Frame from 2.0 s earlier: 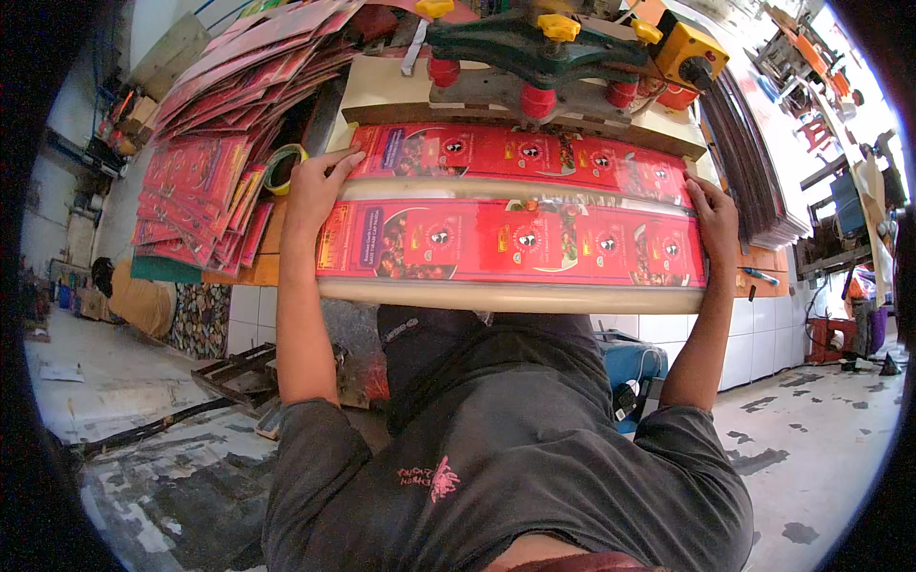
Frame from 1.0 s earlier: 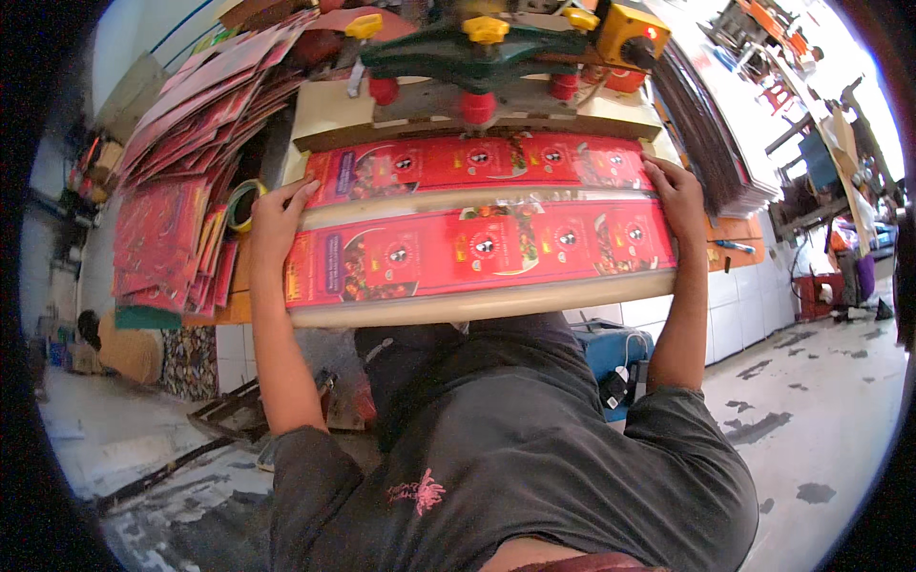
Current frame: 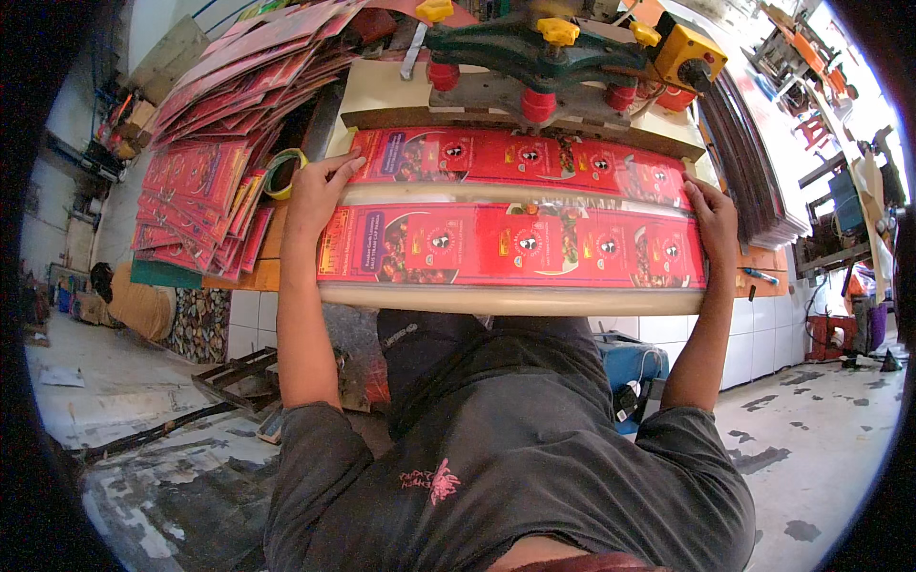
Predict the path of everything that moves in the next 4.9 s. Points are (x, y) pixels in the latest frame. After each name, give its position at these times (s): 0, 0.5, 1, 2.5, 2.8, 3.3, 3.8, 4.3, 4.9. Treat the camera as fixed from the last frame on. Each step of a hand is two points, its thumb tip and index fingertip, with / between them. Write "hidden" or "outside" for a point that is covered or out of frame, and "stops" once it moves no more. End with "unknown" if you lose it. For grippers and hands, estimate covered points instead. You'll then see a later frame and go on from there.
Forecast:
long red printed card in clear plastic sleeve: (527, 159) (528, 158) (527, 157) (529, 155) (530, 155) (528, 163) (544, 167) (536, 179) (532, 182)
left hand: (359, 162)/(354, 154) (360, 162)/(354, 153) (358, 161)/(350, 155) (352, 148)/(344, 139) (348, 148)/(340, 145) (343, 153)/(336, 152) (358, 167)/(348, 139) (349, 159)/(312, 116) (324, 150)/(317, 142)
right hand: (689, 186)/(689, 178) (691, 186)/(689, 179) (689, 186)/(689, 179) (695, 180)/(695, 164) (697, 183)/(695, 166) (704, 188)/(698, 174) (728, 189)/(713, 174) (727, 201)/(711, 193) (730, 199)/(709, 195)

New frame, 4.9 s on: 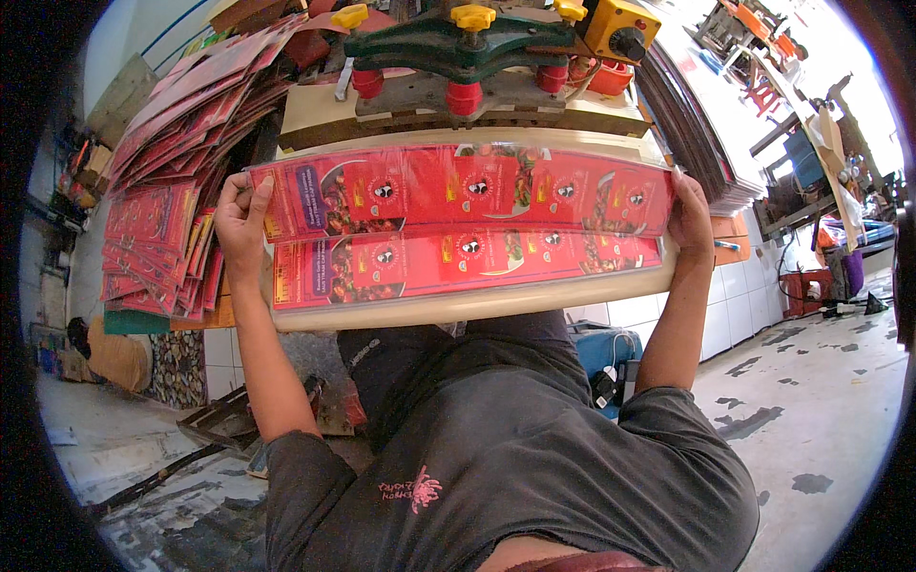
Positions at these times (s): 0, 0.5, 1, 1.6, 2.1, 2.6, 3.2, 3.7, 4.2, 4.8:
long red printed card in clear plastic sleeve: (469, 186) (477, 210) (476, 213) (468, 210) (471, 211) (484, 233) (479, 233) (486, 235) (489, 198) (378, 229)
thin clear plastic offcut strip: hidden hidden hidden hidden hidden hidden hidden hidden (345, 123) (533, 182)
left hand: (267, 181)/(260, 174) (256, 178)/(255, 195) (256, 175)/(255, 195) (250, 176)/(249, 196) (269, 169)/(268, 187) (289, 173)/(288, 187) (300, 197)/(320, 203) (305, 204)/(321, 200) (284, 217)/(302, 211) (179, 295)/(188, 290)
right hand: (677, 173)/(655, 173) (679, 172)/(659, 170) (682, 166)/(665, 179) (690, 158)/(667, 171) (617, 134)/(610, 139) (318, 187)/(324, 173) (301, 177)/(305, 168) (294, 192)/(296, 171) (323, 71)/(337, 77) (563, 199)/(563, 190)

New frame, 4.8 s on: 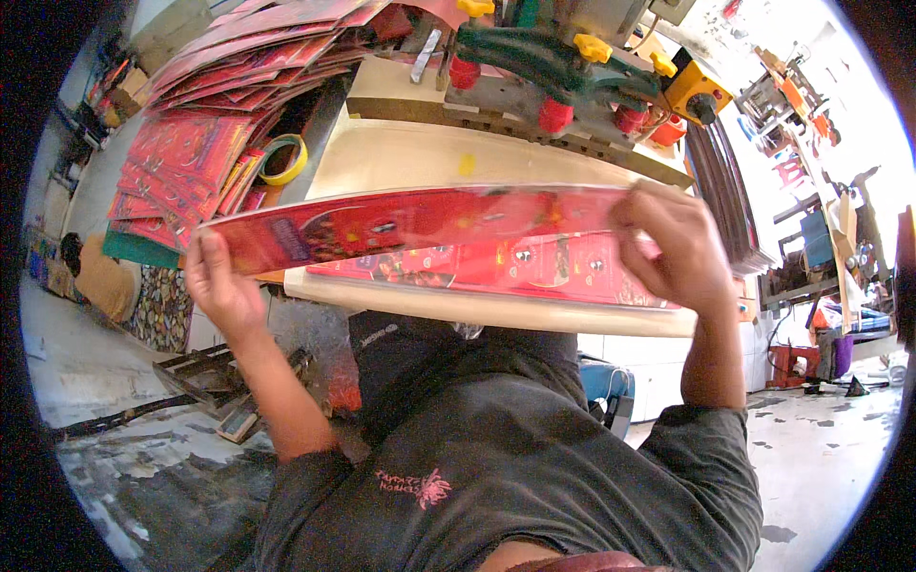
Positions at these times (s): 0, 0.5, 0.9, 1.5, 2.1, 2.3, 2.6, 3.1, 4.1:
long red printed card in clear plastic sleeve: (437, 217) (453, 266) (442, 264) (484, 277) (486, 288) (487, 287) (487, 292) (493, 294) (483, 310)
thin clear plastic offcut strip: (608, 212) (732, 250) (644, 210) (628, 243) (621, 258) (620, 259) (627, 263) (632, 260) (696, 294)
left hand: (207, 231)/(218, 228) (160, 278)/(162, 258) (173, 260)/(177, 239) (194, 262)/(200, 244) (199, 262)/(203, 242) (201, 264)/(203, 244) (200, 264)/(200, 243) (210, 272)/(211, 247) (186, 286)/(194, 265)
right hand: (630, 233)/(634, 225) (753, 232)/(752, 224) (658, 249)/(656, 216) (641, 267)/(645, 246) (641, 282)/(643, 260) (642, 284)/(642, 263) (644, 284)/(644, 267) (648, 281)/(651, 270) (690, 279)/(713, 289)

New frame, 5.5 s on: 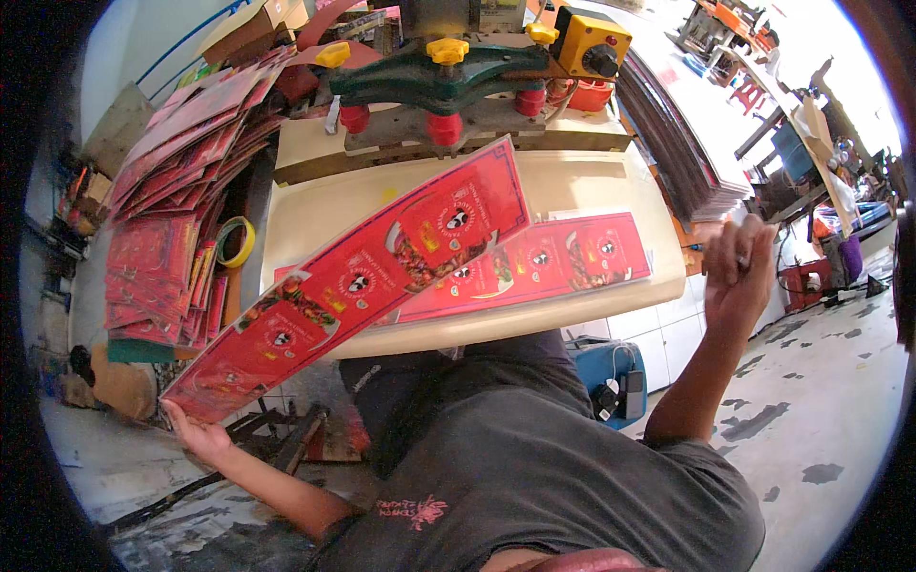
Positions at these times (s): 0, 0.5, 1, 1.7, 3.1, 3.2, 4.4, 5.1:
long red printed card in clear plastic sleeve: (358, 277) (366, 276) (375, 269) (428, 323) (294, 282) (301, 279) (393, 286) (424, 268)
left hand: (165, 403)/(170, 387) (177, 392)/(183, 376) (189, 383)/(198, 365) (252, 390)/(247, 353) (146, 318)/(156, 307) (149, 317)/(158, 305) (208, 332)/(210, 315) (233, 321)/(229, 304)
right hand: (777, 227)/(747, 263) (590, 228)/(587, 202) (567, 232)/(550, 216) (509, 319)/(496, 335) (519, 282)/(512, 292) (525, 279)/(515, 288) (636, 212)/(623, 219) (652, 234)/(633, 221)

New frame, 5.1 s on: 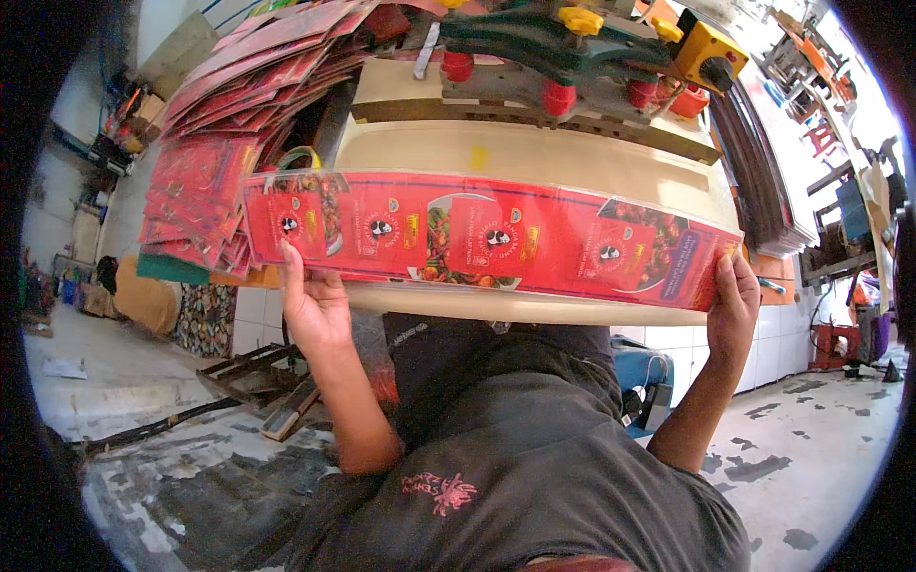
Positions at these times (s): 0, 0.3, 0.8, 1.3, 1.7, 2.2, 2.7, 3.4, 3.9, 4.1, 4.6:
long red printed card in clear plastic sleeve: (508, 236) (548, 236) (545, 183) (542, 166) (538, 168) (542, 169) (548, 166) (551, 165) (558, 168) (540, 172) (542, 170)
left hand: (283, 253)/(281, 235) (280, 237)/(282, 223) (344, 170)/(343, 156) (346, 158)/(342, 149) (340, 160)/(339, 152) (345, 161)/(341, 154) (357, 157)/(350, 151) (363, 156)/(363, 149) (365, 158)/(364, 152) (352, 164)/(352, 157) (350, 160)/(346, 153)
right hand: (727, 257)/(711, 238) (754, 249)/(738, 239) (701, 199)/(702, 191) (694, 188)/(691, 181) (693, 189)/(692, 181) (695, 192)/(695, 185) (700, 190)/(699, 183) (702, 189)/(699, 184) (706, 193)/(703, 187) (701, 191)/(699, 186) (696, 192)/(697, 186)

